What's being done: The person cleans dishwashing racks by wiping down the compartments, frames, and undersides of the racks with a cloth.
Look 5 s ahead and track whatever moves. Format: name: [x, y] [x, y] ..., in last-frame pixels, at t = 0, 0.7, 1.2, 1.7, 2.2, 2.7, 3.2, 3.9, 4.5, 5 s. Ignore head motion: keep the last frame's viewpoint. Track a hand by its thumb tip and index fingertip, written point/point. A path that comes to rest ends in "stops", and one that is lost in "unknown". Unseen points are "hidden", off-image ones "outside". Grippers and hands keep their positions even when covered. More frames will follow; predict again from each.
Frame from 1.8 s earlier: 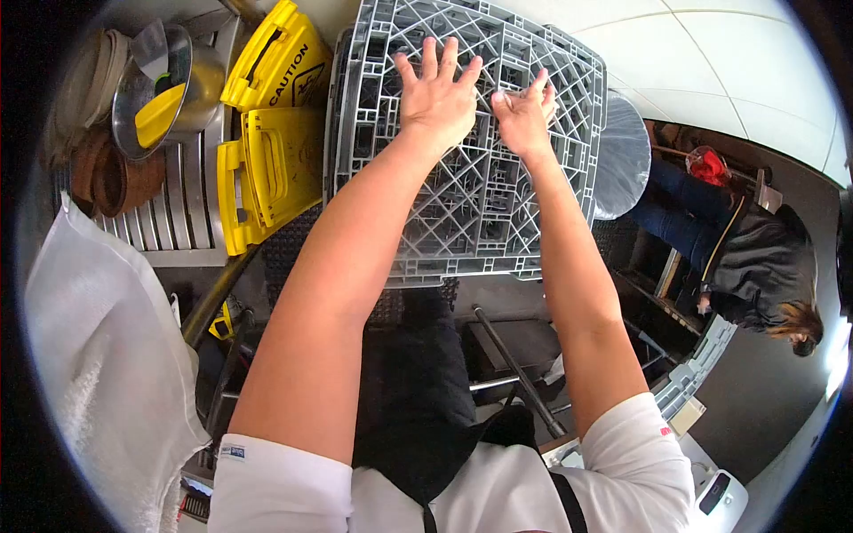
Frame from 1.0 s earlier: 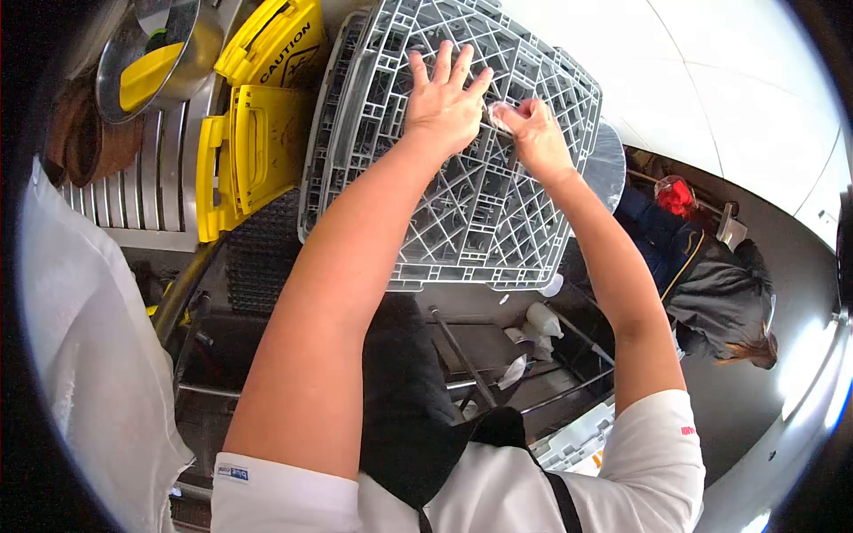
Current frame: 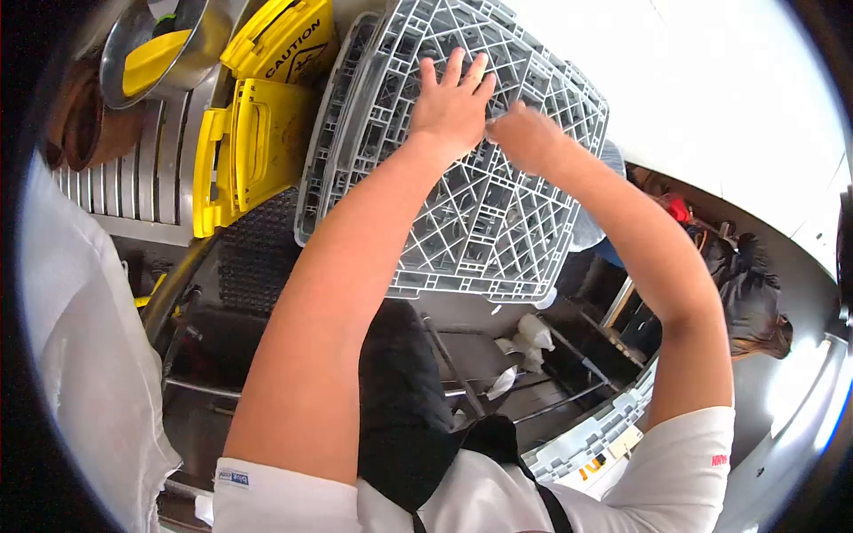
pale pink cloth: [493, 129] [501, 137] [519, 138] [522, 161] [516, 169] [519, 181] [511, 186] [544, 178] [535, 188] [563, 187]
right hand: [507, 144]/[500, 136] [518, 154]/[497, 138] [517, 150]/[519, 143] [531, 172]/[525, 163] [520, 187]/[511, 174] [519, 202]/[518, 191] [504, 199]/[508, 193] [543, 186]/[542, 184] [535, 193]/[537, 186] [571, 186]/[548, 189]

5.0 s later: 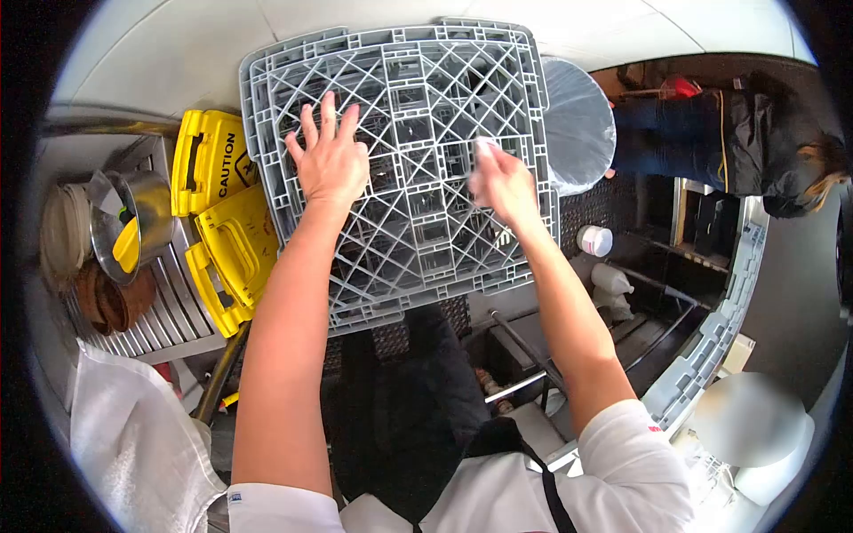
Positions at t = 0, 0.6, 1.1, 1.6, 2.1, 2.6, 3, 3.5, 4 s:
pale pink cloth: [484, 151] [484, 163] [510, 148] [498, 189] [499, 194] [511, 189] [494, 184] [495, 185] [484, 203]
right hand: [487, 146]/[473, 161] [484, 183]/[482, 174] [507, 153]/[510, 153] [492, 199]/[495, 190] [495, 198]/[497, 197] [514, 184]/[508, 180] [489, 191]/[493, 191] [492, 192]/[494, 186] [486, 213]/[483, 209]

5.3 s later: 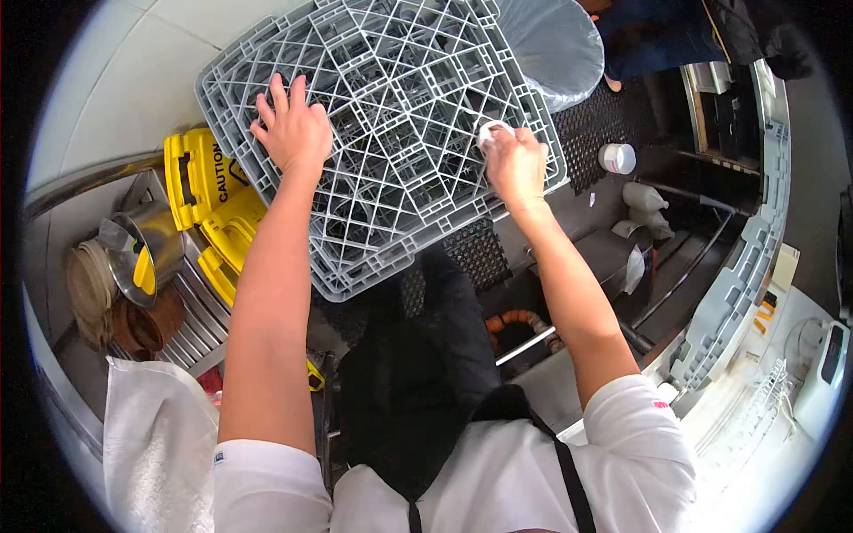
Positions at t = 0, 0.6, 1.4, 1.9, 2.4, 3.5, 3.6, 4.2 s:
pale pink cloth: [490, 132] [464, 155] [367, 172] [361, 172] [418, 179] [519, 63] [536, 53] [503, 31]
right hand: [492, 145]/[491, 140] [464, 171]/[467, 158] [364, 191]/[364, 176] [358, 187]/[360, 180] [411, 201]/[407, 187] [511, 62]/[519, 63] [521, 48]/[523, 56] [494, 33]/[501, 35]

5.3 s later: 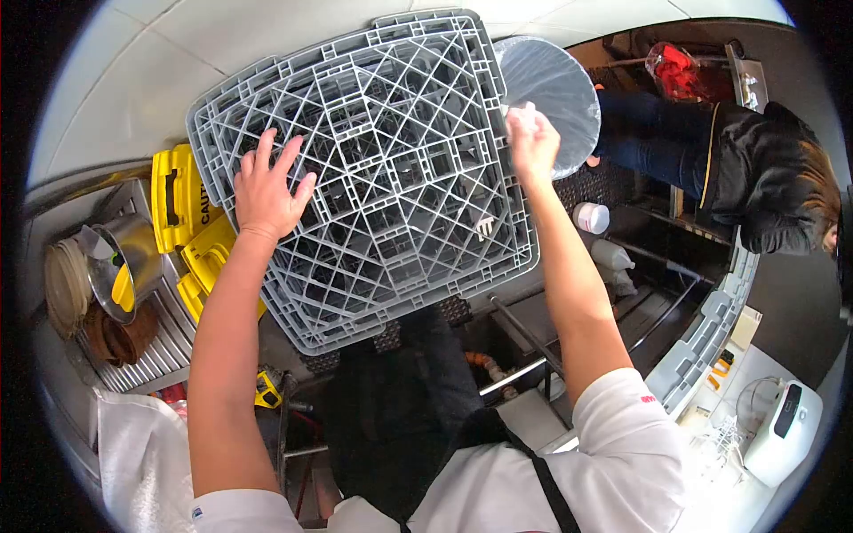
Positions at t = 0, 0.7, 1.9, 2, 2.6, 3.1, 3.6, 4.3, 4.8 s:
pale pink cloth: [522, 117] [497, 99] [637, 443] [639, 436] [618, 438] [564, 473] [512, 506] [555, 521] [583, 527]
gray compartment dishwashing rack: [702, 333] [702, 333] [702, 333] [688, 404] [665, 394] [634, 432] [596, 458] [565, 461] [610, 469]
left hand: [306, 176]/[297, 139] [306, 174]/[300, 140] [655, 388]/[678, 349] [669, 393]/[685, 354] [667, 392]/[678, 376] [614, 435]/[629, 412] [563, 462]/[580, 448] [524, 457]/[530, 436] [606, 435]/[602, 435]
right hand: [512, 112]/[510, 115] [498, 108]/[504, 111] [655, 447]/[642, 445] [657, 434]/[645, 436] [635, 437]/[629, 435] [581, 474]/[578, 471] [533, 513]/[525, 508] [549, 509]/[552, 497] [587, 523]/[584, 521]

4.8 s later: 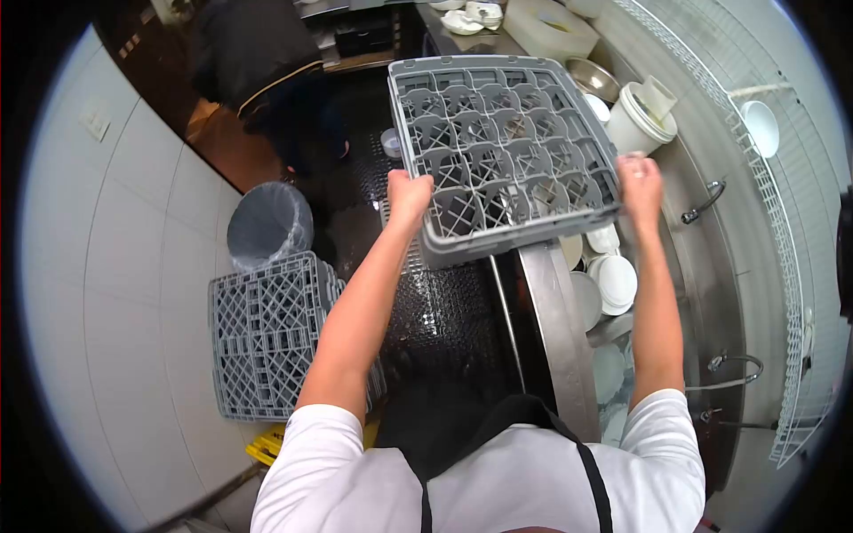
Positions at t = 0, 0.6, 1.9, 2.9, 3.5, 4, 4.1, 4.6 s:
pale pink cloth: [636, 164] [605, 251] [391, 369] hidden hidden [363, 372] [350, 376] hidden
deep gray dishwashing rack: [269, 340] [269, 340] [268, 338] [262, 295] [275, 388] [283, 392] [278, 391] [298, 341]
gray compartment dishwashing rack: [504, 149] [522, 129] [510, 130] stops
left hand: [424, 181]/[422, 186] [450, 150]/[418, 147] [312, 365]/[288, 362] [271, 381]/[263, 376] [312, 458]/[315, 435] [308, 463]/[317, 445] [302, 465]/[309, 445] [245, 395]/[233, 404]
right hand: [620, 160]/[627, 163] [603, 235]/[603, 236] [373, 360]/[382, 366] [267, 316]/[270, 306] [285, 449]/[278, 436] [324, 355]/[342, 359] [324, 363]/[332, 365] [353, 307]/[360, 301]

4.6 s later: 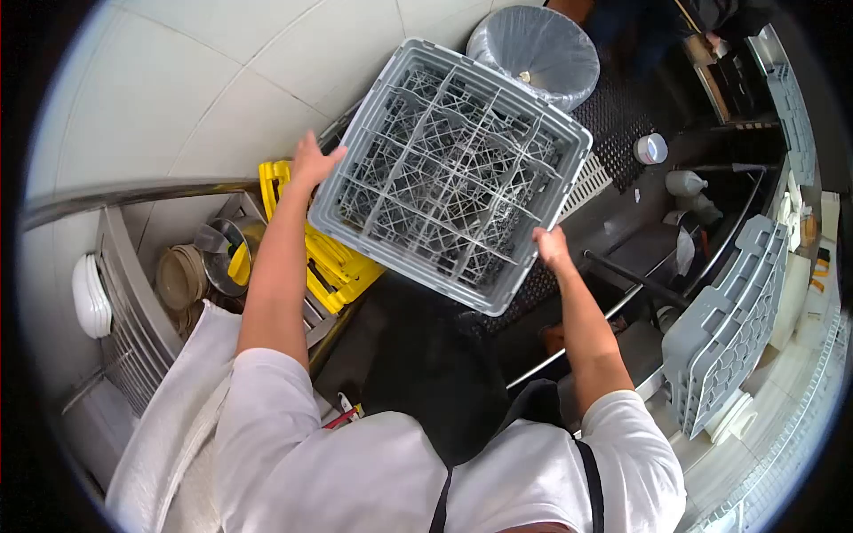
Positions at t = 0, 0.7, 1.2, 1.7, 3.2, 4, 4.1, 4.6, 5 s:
pale pink cloth: hidden hidden hidden hidden [606, 376] [484, 129] [461, 113] [457, 135] [449, 139]
deep gray dishwashing rack: [453, 173] [421, 166] [411, 156] [411, 151] [413, 159] stops
left hand: [341, 146]/[315, 134] [335, 223]/[332, 223] [345, 233]/[339, 229] [347, 222]/[339, 223] [584, 388]/[582, 374] [350, 174]/[304, 168] [355, 175]/[308, 166] [351, 176]/[312, 174] [350, 175]/[309, 176]
right hand: [534, 231]/[538, 228] [530, 135]/[533, 129] [496, 101]/[507, 97] [497, 96]/[509, 89] [626, 386]/[634, 373] [483, 125]/[498, 108] [455, 134]/[460, 122] [457, 171]/[454, 165] [453, 169]/[447, 160]

